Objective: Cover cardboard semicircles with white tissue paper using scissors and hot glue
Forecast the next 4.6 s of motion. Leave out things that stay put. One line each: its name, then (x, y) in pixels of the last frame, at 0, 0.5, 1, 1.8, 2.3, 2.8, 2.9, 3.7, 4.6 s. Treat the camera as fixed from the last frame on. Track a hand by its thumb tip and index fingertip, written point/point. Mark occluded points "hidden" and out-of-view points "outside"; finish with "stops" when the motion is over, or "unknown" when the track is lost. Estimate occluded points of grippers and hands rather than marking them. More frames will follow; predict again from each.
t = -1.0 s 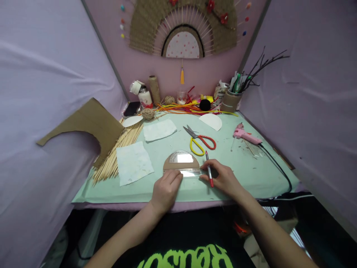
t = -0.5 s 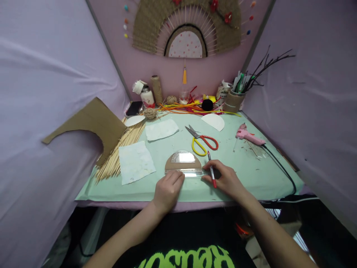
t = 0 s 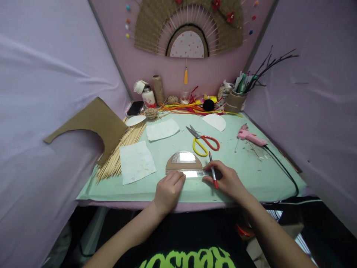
red and silver pen: (213, 170) (229, 163) (200, 157) (197, 159) (198, 159) (198, 159) (198, 159) (203, 150) (215, 136)
clear plastic protractor: (184, 157) (184, 157) (184, 157) (184, 157) (184, 157) (184, 157) (184, 157) (184, 158) (206, 141)
right hand: (205, 176)/(207, 169) (224, 159)/(214, 154) (191, 160)/(192, 162) (189, 164)/(190, 165) (189, 164)/(190, 166) (189, 164)/(190, 166) (189, 164)/(190, 166) (194, 150)/(191, 148) (206, 143)/(209, 138)

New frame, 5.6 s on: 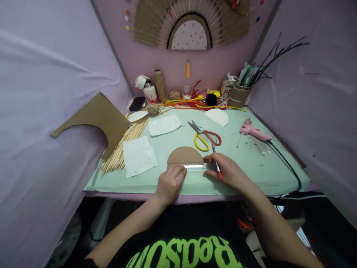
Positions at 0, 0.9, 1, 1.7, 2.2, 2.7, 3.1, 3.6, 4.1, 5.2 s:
red and silver pen: (217, 163) (209, 179) (207, 179) (228, 169) (207, 178) (247, 152) (230, 135) (219, 131) (197, 151) (197, 149)
clear plastic ruler: (189, 167) (178, 168) (179, 168) (199, 152) (182, 163) (226, 143) (222, 138) (223, 140) stops
clear plastic protractor: (210, 138) (210, 138) (210, 138) (210, 138) (210, 138) (210, 138) (210, 138) (209, 136) (183, 157) (183, 155)
left hand: (184, 172)/(188, 171) (174, 171)/(172, 162) (173, 170)/(170, 161) (169, 163)/(168, 157) (174, 158)/(169, 149) (182, 170)/(178, 143) (183, 168)/(180, 142) (184, 166)/(179, 141) (183, 170)/(178, 141) (180, 168)/(177, 142)
right hand: (206, 171)/(208, 165) (193, 178)/(197, 175) (192, 178)/(196, 175) (210, 166)/(218, 167) (191, 176)/(198, 174) (229, 150)/(237, 152) (214, 141)/(223, 136) (209, 139)/(212, 133) (194, 162)/(189, 154) (192, 160)/(192, 153)

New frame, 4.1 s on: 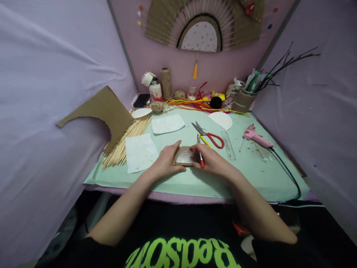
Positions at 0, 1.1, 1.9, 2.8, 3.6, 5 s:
red and silver pen: (200, 152) (201, 150) (199, 152) (205, 155) (208, 159) (209, 158)
left hand: (185, 170)/(182, 140) (182, 168)/(181, 142) (182, 167)/(180, 142) (179, 166)/(182, 152) (179, 167)/(184, 162) (179, 167)/(184, 162)
right hand: (196, 163)/(192, 154) (195, 161)/(195, 153) (194, 164)/(193, 155) (197, 165)/(198, 158) stops

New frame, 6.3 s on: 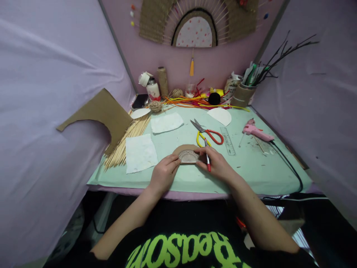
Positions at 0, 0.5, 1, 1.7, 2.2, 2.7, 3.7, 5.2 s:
right hand: (198, 161)/(196, 155) (198, 161)/(196, 154) (199, 161)/(196, 154) (199, 161)/(200, 158) stops

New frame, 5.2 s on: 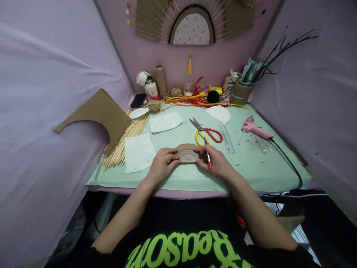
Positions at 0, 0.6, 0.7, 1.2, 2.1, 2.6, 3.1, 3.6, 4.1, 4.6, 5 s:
red and silver pen: (208, 153) (208, 154) (208, 154) (207, 154) (208, 153) (211, 152) (195, 144) (205, 144) (206, 163) stops
clear plastic protractor: (188, 156) (188, 156) (188, 156) (187, 155) (187, 155) (188, 156) (169, 154) (186, 158) stops
brown cardboard semicircle: (188, 153) (188, 153) (188, 153) (187, 153) (187, 153) (189, 153) (171, 151) (186, 156) stops
brown cardboard semicircle: hidden hidden hidden hidden hidden hidden (186, 146) (178, 135) stops
left hand: (179, 159)/(180, 158) (179, 159)/(181, 158) (179, 159)/(181, 158) (179, 159)/(181, 156) (180, 161)/(181, 156) (187, 166)/(189, 142) (170, 163)/(166, 139) (188, 172)/(187, 146) (184, 165)/(183, 147) stops
right hand: (199, 161)/(201, 157) (200, 161)/(200, 156) (200, 161)/(200, 156) (199, 161)/(201, 156) (199, 160)/(201, 156) (199, 159)/(203, 152) (190, 154)/(189, 147) (195, 149)/(196, 144) (197, 164)/(190, 162) stops

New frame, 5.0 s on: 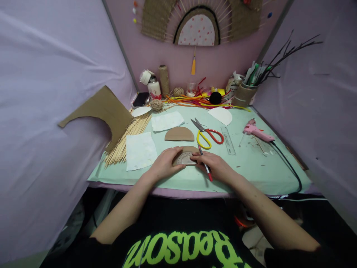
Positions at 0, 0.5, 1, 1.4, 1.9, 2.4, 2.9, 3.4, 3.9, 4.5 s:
right hand: (199, 164)/(191, 163) (199, 163)/(191, 162) (198, 164)/(192, 163) (198, 164)/(192, 163) (198, 164)/(192, 164) (198, 164)/(192, 164) (198, 164)/(192, 163) (199, 163)/(192, 162) (199, 163)/(192, 161) (199, 163)/(198, 161)

